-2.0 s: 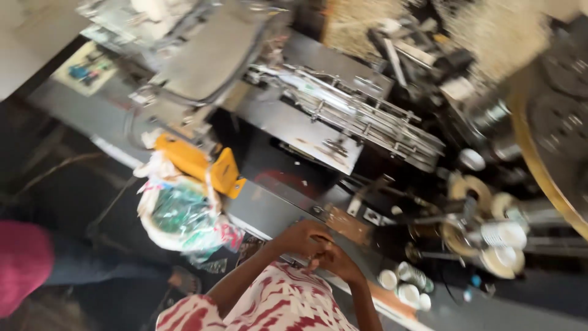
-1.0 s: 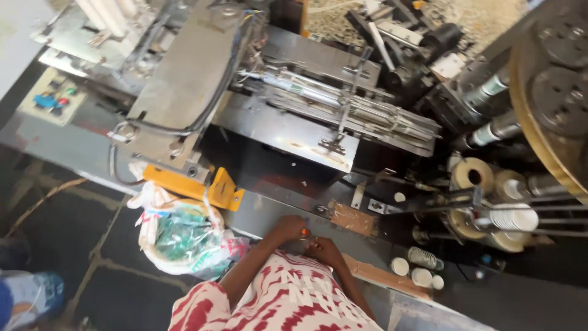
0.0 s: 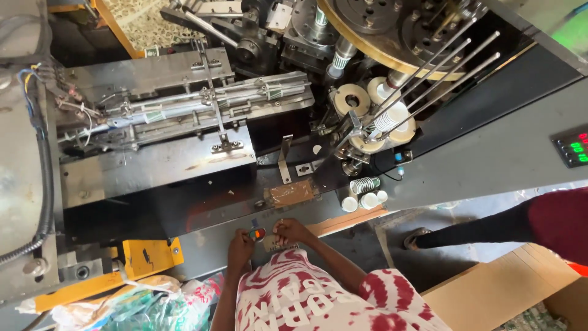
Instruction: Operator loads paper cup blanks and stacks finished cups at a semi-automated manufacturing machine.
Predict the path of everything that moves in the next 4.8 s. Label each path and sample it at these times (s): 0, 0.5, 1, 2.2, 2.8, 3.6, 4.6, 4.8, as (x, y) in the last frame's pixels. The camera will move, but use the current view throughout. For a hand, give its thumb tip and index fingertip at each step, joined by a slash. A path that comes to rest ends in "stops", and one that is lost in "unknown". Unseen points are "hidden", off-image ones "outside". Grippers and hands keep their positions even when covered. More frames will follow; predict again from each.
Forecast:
stack of nested paper cups: (390, 117) (390, 117) (390, 117) (390, 117) (390, 117) (341, 95) (452, 37) (300, 145)
left hand: (252, 236)/(247, 231) (254, 239)/(247, 232) (259, 242)/(252, 235) (196, 247)/(196, 248) (186, 221)/(186, 228) (183, 219)/(182, 225) (211, 213)/(213, 210) (224, 206)/(226, 185)
right hand: (275, 230)/(274, 232) (278, 228)/(277, 230) (293, 212)/(288, 207) (262, 120)/(263, 115) (231, 107)/(248, 83) (328, 111)/(339, 92) (486, 45)/(482, 35) (298, 194)/(281, 168)

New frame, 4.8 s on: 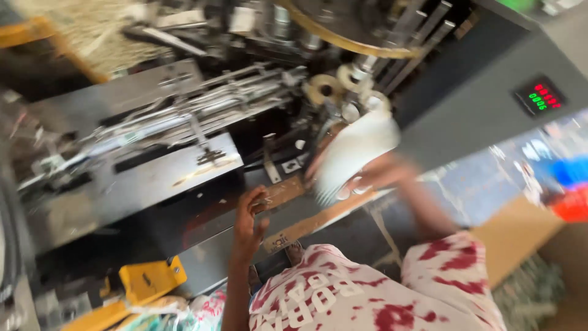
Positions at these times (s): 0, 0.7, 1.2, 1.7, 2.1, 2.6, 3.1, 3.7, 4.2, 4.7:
stack of nested paper cups: (356, 152) (259, 240) (214, 267) stops
left hand: (269, 217)/(265, 194) (252, 262)/(252, 230) (205, 264)/(205, 249) (276, 248)/(271, 231) (244, 275)/(241, 261) (264, 247)/(257, 239) (256, 253)/(265, 256) (246, 259)/(239, 253) (249, 268)/(244, 260) (246, 267)/(241, 258)
right hand: (348, 196)/(325, 172) (312, 196)/(312, 190) (292, 220)/(291, 215) (258, 243)/(255, 209) (260, 283)/(242, 258) (249, 261)/(244, 218) (264, 258)/(242, 234) (354, 129)/(390, 111) (350, 116)/(361, 91) (358, 110)/(366, 84)

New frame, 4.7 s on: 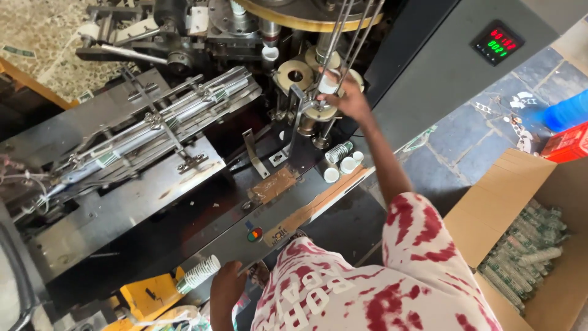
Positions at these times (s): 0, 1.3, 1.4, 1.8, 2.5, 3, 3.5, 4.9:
single green and white paper cup: hidden hidden hidden hidden hidden hidden (351, 65) (284, 183)
left hand: (246, 273)/(241, 265) (254, 265)/(249, 254) (263, 267)/(262, 258) (271, 260)/(269, 257) (263, 252)/(262, 255) (265, 253)/(263, 255) (263, 254)/(262, 255) (296, 189)/(283, 186)
right hand: (320, 98)/(321, 71) (273, 221)/(272, 228) (281, 213)/(279, 221) (341, 153)/(325, 160) (445, 47)/(429, 27) (433, 24)/(431, 12) (360, 74)/(360, 63) (296, 145)/(262, 145)

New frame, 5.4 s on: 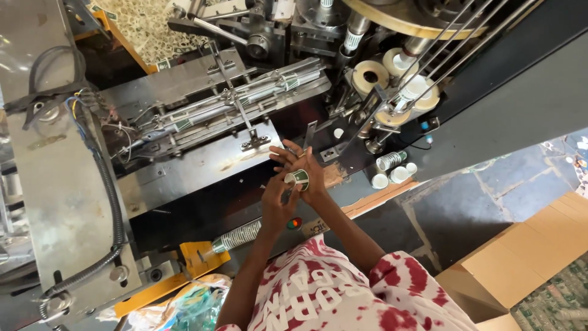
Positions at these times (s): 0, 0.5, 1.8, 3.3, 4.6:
single green and white paper cup: (298, 180) (282, 212) hidden hidden hidden
left hand: (299, 187)/(291, 185) (285, 219)/(285, 208) (292, 242)/(286, 230) (0, 188)/outside outside
right hand: (311, 147)/(284, 142) (330, 172)/(322, 174) (293, 210)/(291, 222) (47, 279)/(63, 258) outside

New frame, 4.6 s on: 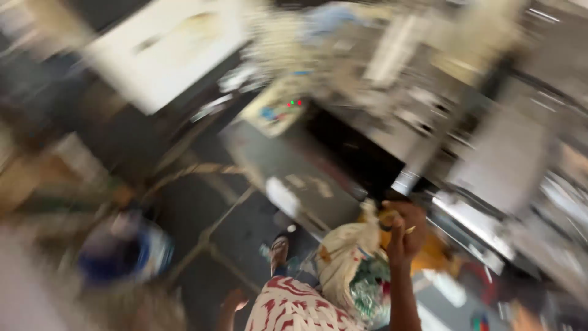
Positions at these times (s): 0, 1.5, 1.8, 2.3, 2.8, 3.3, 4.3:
pink checked cloth with blue stripes: hidden (90, 325) (85, 318) outside outside stops
left hand: (256, 283)/(251, 282) (91, 327)/(89, 323) outside outside (17, 257)/outside (25, 251)/outside (53, 247)/outside
right hand: (400, 218)/(392, 211) (115, 231)/(122, 226) (77, 211)/(82, 206) (49, 264)/(34, 269) outside outside (10, 265)/outside

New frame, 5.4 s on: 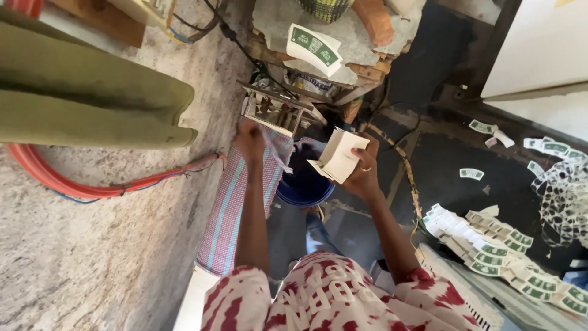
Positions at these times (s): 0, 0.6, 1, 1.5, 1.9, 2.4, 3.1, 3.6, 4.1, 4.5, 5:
pink checked cloth with blue stripes: (237, 202) (244, 171) (244, 171) (244, 171) hidden hidden hidden hidden hidden hidden hidden
stack of paper cup blanks: (341, 154) (358, 163) (381, 184) (450, 279) outside outside outside outside outside outside outside
left hand: (257, 124)/(249, 119) (308, 135)/(305, 113) (369, 193)/(382, 161) (437, 289)/(453, 255) outside outside outside outside outside outside outside
right hand: (326, 172)/(356, 147) (337, 183)/(371, 156) (365, 199)/(403, 166) (403, 276)/(443, 275) outside outside outside outside outside outside outside

